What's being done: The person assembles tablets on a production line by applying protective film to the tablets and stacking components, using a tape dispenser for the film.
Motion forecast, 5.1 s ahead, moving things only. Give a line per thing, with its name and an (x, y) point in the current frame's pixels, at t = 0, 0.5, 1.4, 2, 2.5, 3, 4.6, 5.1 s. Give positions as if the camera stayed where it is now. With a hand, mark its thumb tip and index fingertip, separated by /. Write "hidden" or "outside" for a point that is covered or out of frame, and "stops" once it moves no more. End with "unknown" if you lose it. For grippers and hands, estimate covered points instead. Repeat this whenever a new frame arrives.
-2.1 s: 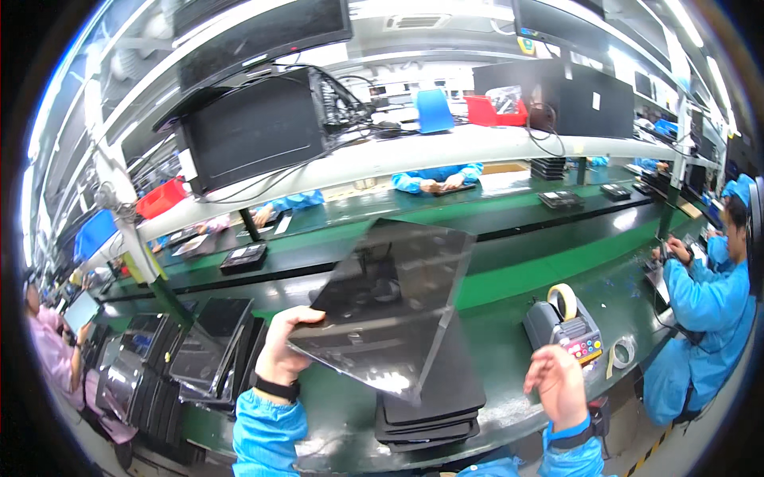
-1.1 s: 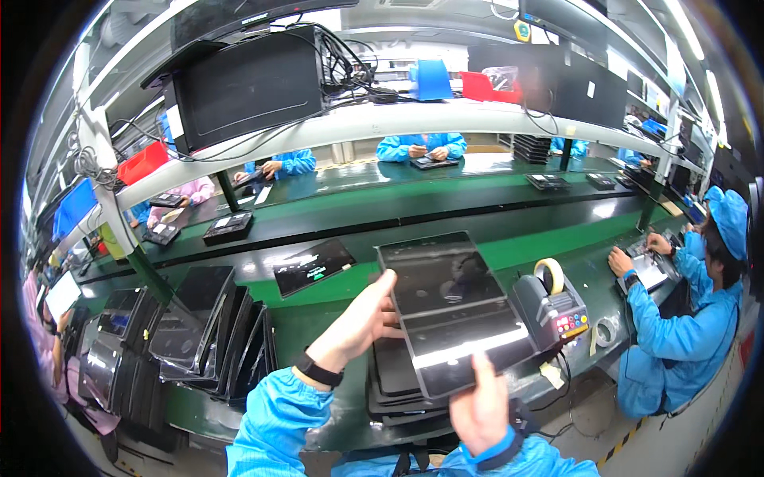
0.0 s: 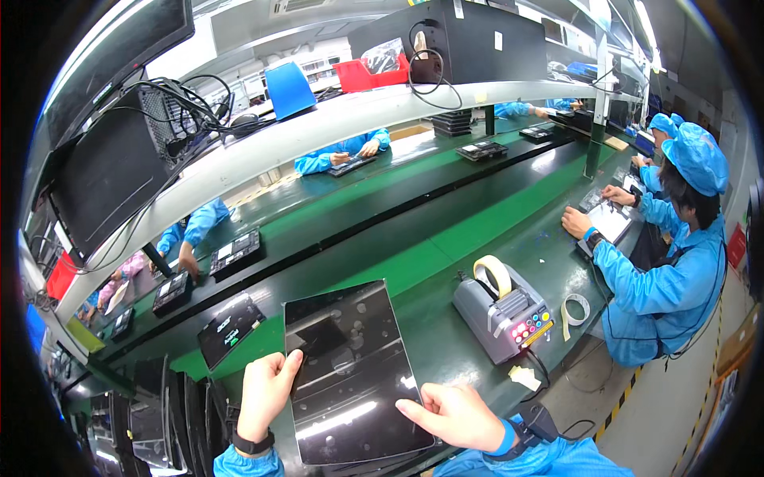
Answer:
black tablet with protective film: (352, 372) (368, 380) (359, 364) (363, 376) (369, 375) (374, 377) (323, 359) (355, 364)
small piece of masking tape: hidden hidden hidden (444, 321) (390, 310) (400, 310) (414, 363) (440, 383)
left hand: (298, 355)/(284, 382) (348, 299)/(345, 299) (330, 292)/(330, 296) (329, 295)/(329, 297) (333, 295)/(331, 296) (386, 349)/(392, 319) (211, 410)/(197, 394) (225, 415)/(209, 394)
right hand: (401, 404)/(433, 415) (449, 393)/(460, 407) (556, 330)/(546, 332) (450, 317)/(455, 322) (396, 306)/(415, 315) (413, 317)/(416, 313) (545, 324)/(532, 332) (542, 313)/(542, 312)

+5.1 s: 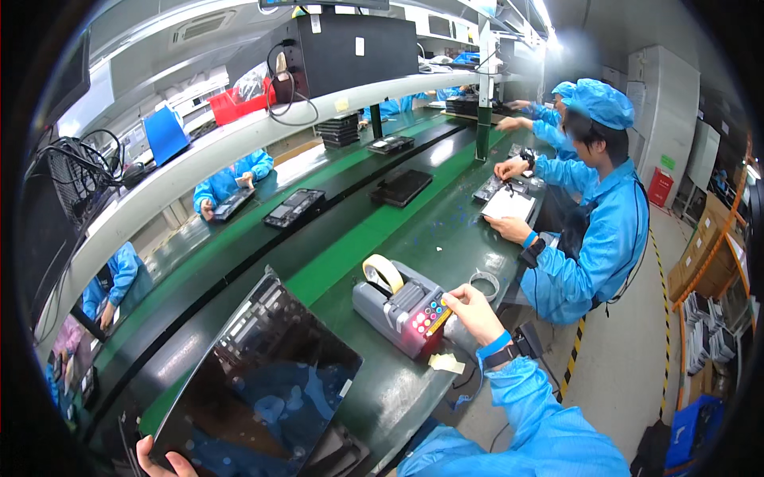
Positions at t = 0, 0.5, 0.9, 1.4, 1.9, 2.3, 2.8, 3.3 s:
black tablet with protective film: (260, 384) (279, 396) (282, 397) (298, 457) (305, 470) (289, 471) (244, 437) (212, 334)
small piece of masking tape: (345, 388) (367, 398) (369, 400) hidden hidden hidden hidden (246, 324)
small piece of masking tape: hidden hidden (444, 324) (320, 410) (236, 430) (224, 426) (173, 381) (176, 334)
left hand: (167, 452)/(151, 436) (181, 448)/(167, 431) (183, 447)/(166, 430) (231, 467)/(198, 442) (240, 464)/(210, 440) (222, 455)/(194, 432) (155, 414)/(142, 394) (171, 343)/(171, 341)
right hand: (445, 298)/(446, 297) (441, 296)/(446, 299) (448, 321)/(441, 329) (330, 412)/(347, 380) (257, 443)/(243, 411) (250, 438)/(234, 423) (165, 378)/(182, 348) (386, 378)/(383, 386)

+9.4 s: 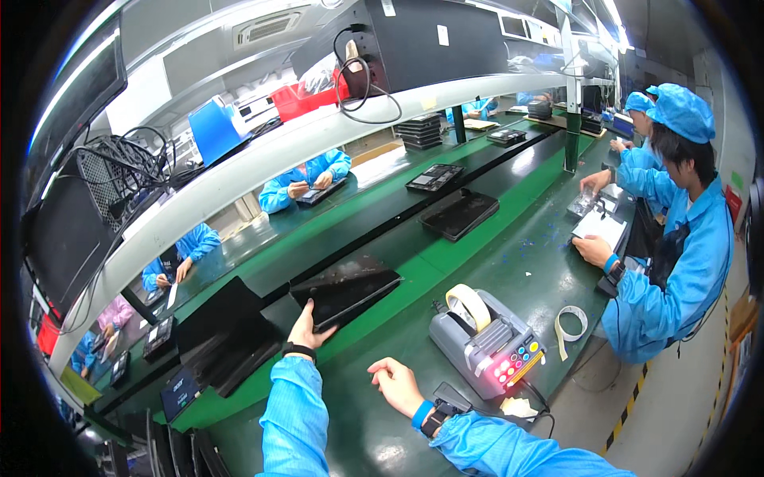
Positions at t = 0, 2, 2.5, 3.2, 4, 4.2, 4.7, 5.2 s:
black tablet with protective film: (346, 290) (356, 446) (368, 455) (376, 453) (370, 460) stops
small piece of masking tape: hidden hidden hidden hidden (441, 417) (381, 401) stops
left hand: (310, 302)/(317, 310) outside (336, 462)/(328, 463) (327, 403)/(325, 404) stops
right hand: (377, 372)/(370, 372) (392, 432)/(420, 440) (392, 446)/(426, 444) (541, 339)/(540, 333) (450, 412)/(454, 413) (380, 399)/(390, 403) stops

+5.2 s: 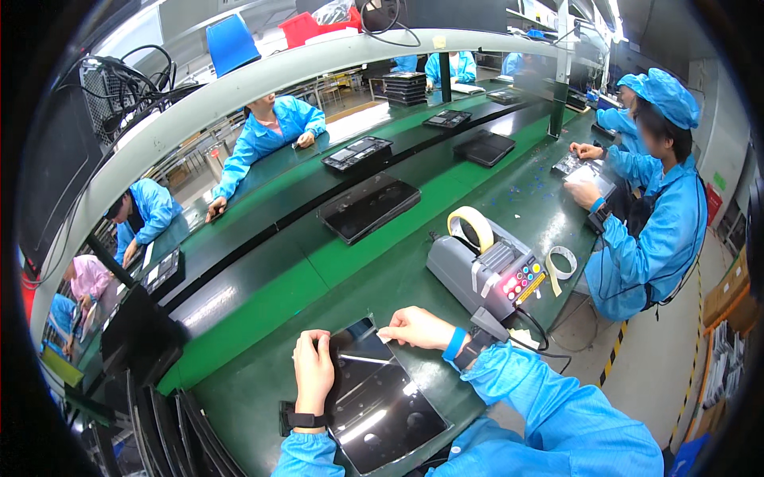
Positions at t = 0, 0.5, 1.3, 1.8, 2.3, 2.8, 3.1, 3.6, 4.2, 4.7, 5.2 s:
black tablet with protective film: (380, 399) (378, 399) (375, 400) (375, 393) (375, 401) (353, 387) (322, 411) (401, 412) (427, 410) (406, 431) (402, 452)
small piece of masking tape: (383, 336) (379, 334) (380, 335) (375, 334) hidden hidden hidden (471, 416) hidden hidden hidden
small piece of masking tape: hidden hidden hidden hidden hidden hidden hidden hidden hidden (527, 314) (468, 353)
left hand: (324, 338)/(324, 337) (324, 339)/(325, 338) (371, 361)/(371, 339) (376, 370)/(375, 340) (374, 365)/(364, 330) (287, 449)/(294, 430) (273, 433)/(257, 416) (287, 435)/(269, 418) (316, 422)/(303, 402) (341, 422)/(322, 405) (351, 419)/(333, 401)
right hand: (381, 333)/(393, 339) (377, 331)/(387, 334) (393, 315)/(401, 327) (384, 343)/(387, 339) (371, 330)/(384, 338) (410, 311)/(398, 324) (425, 364)/(419, 377) (559, 282)/(559, 271) (543, 284)/(536, 285) (524, 320)/(523, 320) (373, 409)/(375, 385)

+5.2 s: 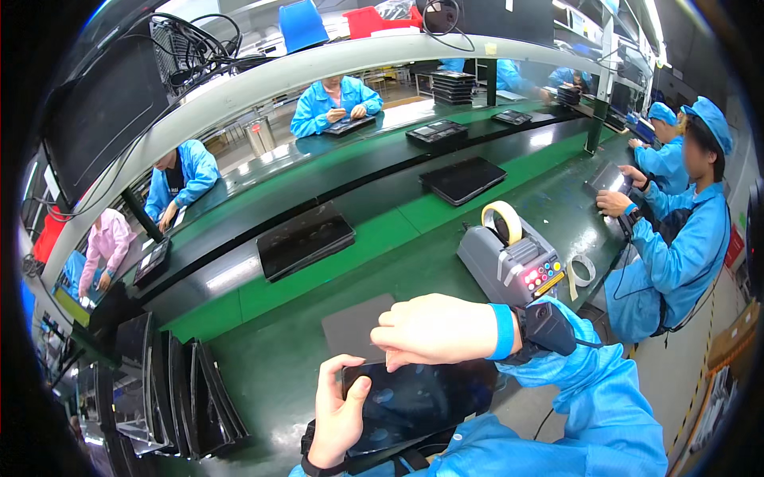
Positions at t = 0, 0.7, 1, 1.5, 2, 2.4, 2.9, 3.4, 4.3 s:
black tablet with protective film: (418, 403) (404, 401) (363, 289) (369, 220) (374, 213) stops
black tablet with protective film: (306, 240) (306, 240) (306, 240) (306, 240) (306, 240) (260, 262) (246, 252) (375, 361) (388, 355)
small piece of masking tape: hidden hidden (432, 301) (412, 212) stops
small piece of masking tape: (487, 322) (365, 356) (295, 276) (333, 225) (349, 205) (349, 205) hidden hidden hidden
left hand: (369, 378)/(356, 359) (352, 377)/(338, 358) (269, 309)/(263, 296) (313, 231)/(311, 229) (300, 223)/(287, 220) (218, 279)/(218, 291) (223, 301)/(217, 303) (405, 424)/(411, 420) (346, 402)/(335, 415)
right hand: (393, 368)/(398, 346) (373, 369)/(380, 359) (466, 323)/(462, 324) (482, 352)/(482, 354) (488, 351)/(489, 354) (479, 351)/(482, 358) (456, 346)/(453, 352) (397, 334)/(398, 334) (415, 347)/(438, 355)

